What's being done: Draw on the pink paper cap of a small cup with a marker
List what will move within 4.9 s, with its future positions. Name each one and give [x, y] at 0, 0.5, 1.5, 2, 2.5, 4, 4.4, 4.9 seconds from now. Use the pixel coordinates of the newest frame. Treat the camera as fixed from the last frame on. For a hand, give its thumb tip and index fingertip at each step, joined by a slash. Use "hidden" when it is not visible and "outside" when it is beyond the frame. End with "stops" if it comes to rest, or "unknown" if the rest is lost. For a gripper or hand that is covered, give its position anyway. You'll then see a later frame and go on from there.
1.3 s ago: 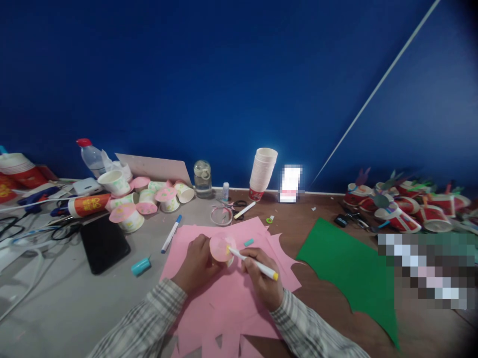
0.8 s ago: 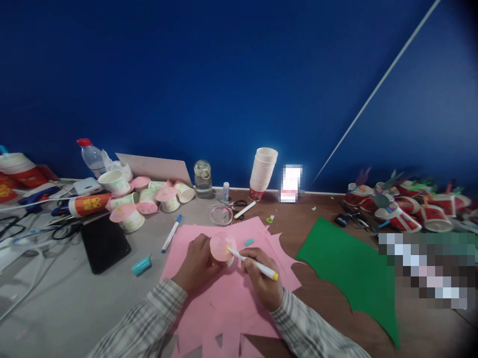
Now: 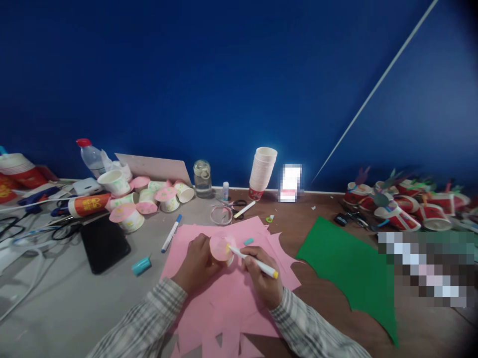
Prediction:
white marker with yellow end: [254, 262] [257, 264] [255, 256] [257, 258] [257, 255] [261, 274] [257, 276] [256, 276]
left hand: [224, 260]/[219, 252] [224, 260]/[218, 253] [224, 263]/[223, 246] [223, 260]/[220, 242] [225, 277]/[218, 240] [223, 270]/[223, 246] stops
right hand: [247, 256]/[241, 254] [250, 258]/[243, 256] [244, 254]/[243, 238] [248, 256]/[247, 242] [247, 255]/[247, 239] [252, 269]/[243, 270] [248, 270]/[240, 270] [248, 270]/[239, 270]

